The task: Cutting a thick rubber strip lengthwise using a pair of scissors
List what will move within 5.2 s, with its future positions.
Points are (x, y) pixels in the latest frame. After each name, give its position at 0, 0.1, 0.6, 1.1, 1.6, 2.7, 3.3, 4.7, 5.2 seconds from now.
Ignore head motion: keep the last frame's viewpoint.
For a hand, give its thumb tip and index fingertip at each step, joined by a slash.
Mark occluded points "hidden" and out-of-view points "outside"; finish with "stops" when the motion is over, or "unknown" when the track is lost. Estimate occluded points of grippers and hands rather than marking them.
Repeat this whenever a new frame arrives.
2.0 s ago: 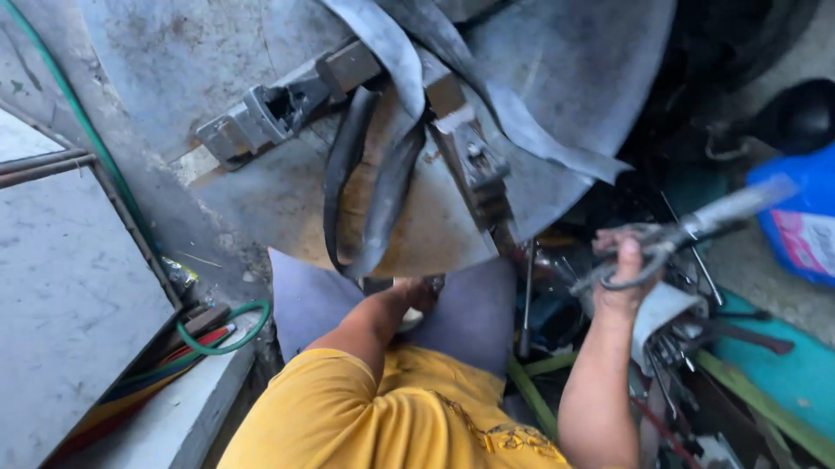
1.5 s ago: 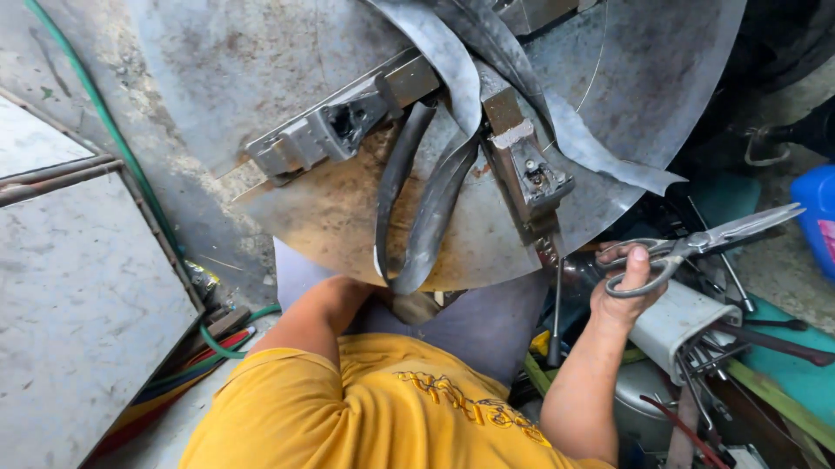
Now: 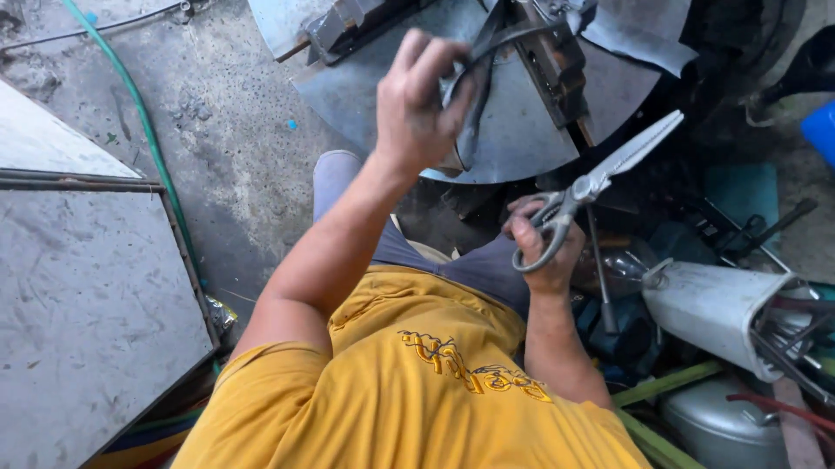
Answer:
large metal scissors: (584, 190) (593, 180) (593, 120) (535, 129) (529, 250) (561, 245) (555, 240) (549, 231) (547, 231)
long dark gray rubber strip: (480, 72) (492, 102) (501, 169) (478, 157) (484, 134) (503, 106) (516, 120) (507, 125) (511, 134)
left hand: (471, 75)/(465, 58) (491, 122)/(480, 116) (486, 270)/(491, 225) (492, 206)/(491, 187) (499, 187)/(485, 131) (524, 192)/(513, 90) (533, 184)/(517, 105) (531, 188)/(517, 120) (537, 209)/(530, 140)
right hand: (518, 220)/(519, 215) (527, 209)/(521, 203) (537, 131)/(568, 98) (484, 119)/(523, 120) (501, 304)/(497, 282) (513, 300)/(533, 254) (509, 298)/(559, 258) (503, 290)/(566, 283) (498, 290)/(549, 245)

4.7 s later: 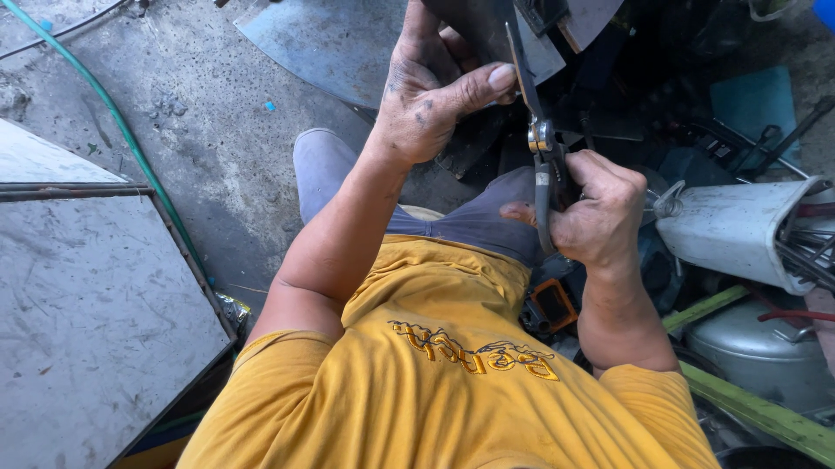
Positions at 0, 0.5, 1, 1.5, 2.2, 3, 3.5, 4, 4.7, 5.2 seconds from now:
large metal scissors: (540, 137) (537, 133) (537, 134) (534, 140) (529, 144) (526, 141) (524, 148) (522, 154) (527, 151) (532, 149)
long dark gray rubber strip: (480, 29) (486, 36) (481, 33) (476, 32) (479, 38) (469, 45) (470, 58) (469, 62) (477, 65) (483, 52)
left hand: (510, 77)/outside (519, 99)/(499, 11) (516, 90)/outside (501, 75)/(486, 6) (506, 77)/(487, 23) (499, 99)/(483, 34) (498, 94)/(479, 45) (498, 94)/(478, 44) (510, 111)/(496, 67) (515, 98)/(518, 17)
right hand: (498, 209)/(567, 193) (491, 206)/(542, 152) (494, 209)/(547, 169) (492, 204)/(544, 168) (489, 217)/(535, 188) (486, 215)/(533, 189) (484, 211)/(525, 178) (482, 221)/(529, 197) (489, 220)/(527, 193) (490, 208)/(539, 184)

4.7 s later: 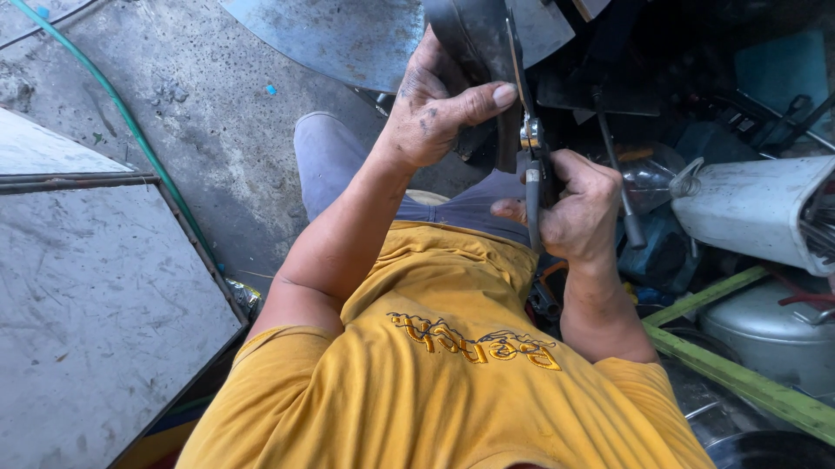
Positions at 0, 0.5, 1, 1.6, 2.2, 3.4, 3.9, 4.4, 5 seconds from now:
left hand: (511, 92)/(495, 43) (515, 77)/outside (503, 77)/(494, 22) (510, 97)/(501, 45) (502, 99)/(497, 52) (502, 65)/(490, 25) (504, 77)/(500, 20) (510, 80)/(500, 26) (492, 53)/(483, 15)
right hand: (491, 207)/(531, 177) (492, 194)/(545, 168) (484, 204)/(540, 178) (492, 206)/(540, 179) (493, 216)/(544, 187) stops

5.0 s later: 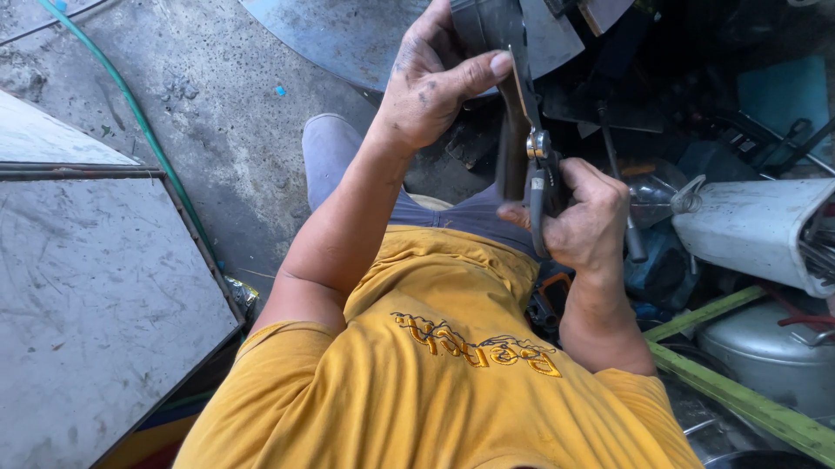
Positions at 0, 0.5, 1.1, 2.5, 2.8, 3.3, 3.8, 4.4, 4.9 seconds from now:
large metal scissors: (536, 145) (536, 138) (541, 134) (541, 136) (545, 131) (545, 133) (545, 133) (544, 128) (538, 123)
long dark gray rubber strip: (496, 36) (493, 43) (504, 53) (505, 52) (507, 50) (494, 26) (493, 17) (498, 19) (491, 17)
left hand: (508, 60)/(500, 23) (514, 68)/(509, 18) (525, 90)/(526, 32) (526, 86)/(525, 28) (529, 92)/(530, 34) (523, 57)/outside (519, 61)/outside (526, 64)/outside (519, 59)/outside
right hand: (497, 210)/(556, 195) (496, 210)/(535, 183) (502, 206)/(535, 182) (495, 204)/(546, 191) (502, 202)/(538, 174) (501, 200)/(535, 181) (505, 194)/(533, 183) (501, 193)/(552, 172) (497, 190)/(540, 167)

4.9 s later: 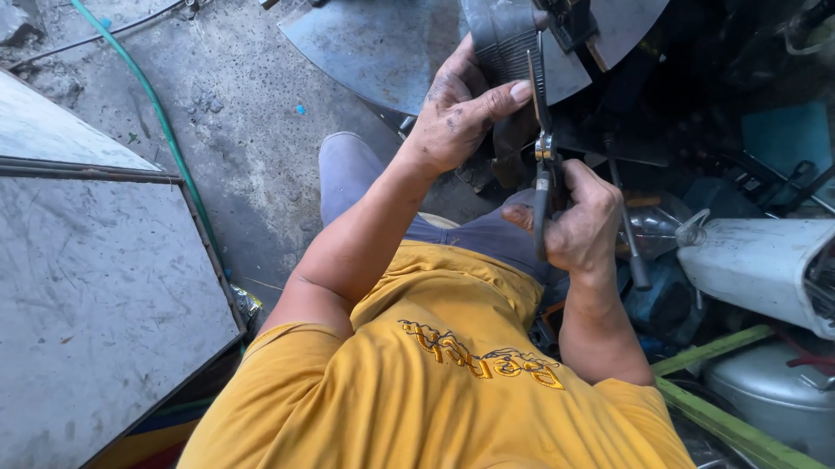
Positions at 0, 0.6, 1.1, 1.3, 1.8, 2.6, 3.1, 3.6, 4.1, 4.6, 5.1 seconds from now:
long dark gray rubber strip: (504, 50) (498, 55) (501, 61) (496, 55) (508, 67) (510, 52) (496, 49) stops
left hand: (527, 88)/(535, 25) (523, 93)/(529, 28) (526, 98)/(529, 37) (523, 93)/(527, 21) (530, 112)/(534, 44) (532, 101)/(540, 45) (518, 83)/(521, 22) (520, 90)/(519, 33) (526, 99)/(526, 35) (526, 99)/(523, 49) (523, 94)/(520, 45)
right hand: (503, 207)/(545, 189) (498, 213)/(538, 198) (500, 214)/(541, 196) (501, 217)/(541, 206) (504, 213)/(539, 198) (508, 208)/(543, 191) (502, 216)/(544, 173) (499, 215)/(541, 169) (500, 209)/(542, 170) (498, 217)/(541, 182) (497, 222)/(542, 198)

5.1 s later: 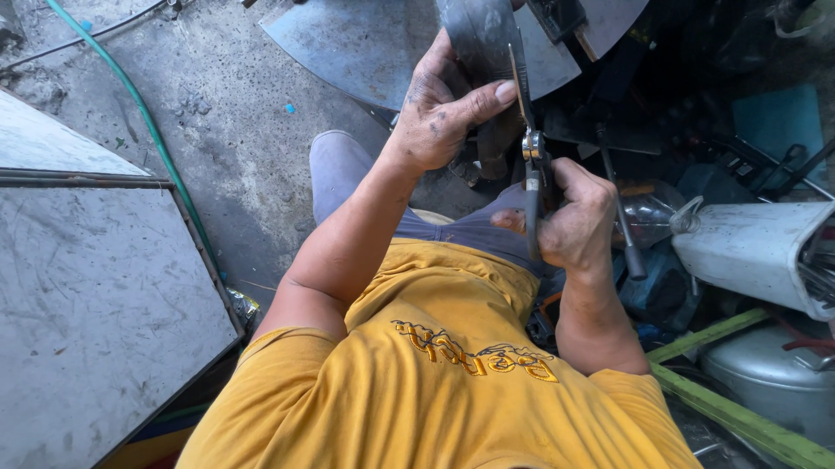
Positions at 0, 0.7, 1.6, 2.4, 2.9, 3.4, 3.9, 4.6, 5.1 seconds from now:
long dark gray rubber strip: (483, 47) (493, 59) (491, 60) (485, 58) (488, 67) (482, 58) (476, 56) (485, 65) (485, 63)
left hand: (513, 87)/(507, 36) (520, 107)/(524, 24) (520, 104)/(525, 29) (518, 109)/(525, 26) (516, 120)/(525, 36) (514, 97)/(518, 33) (510, 95)/(510, 24) (516, 114)/(527, 29) (516, 112)/(525, 33)

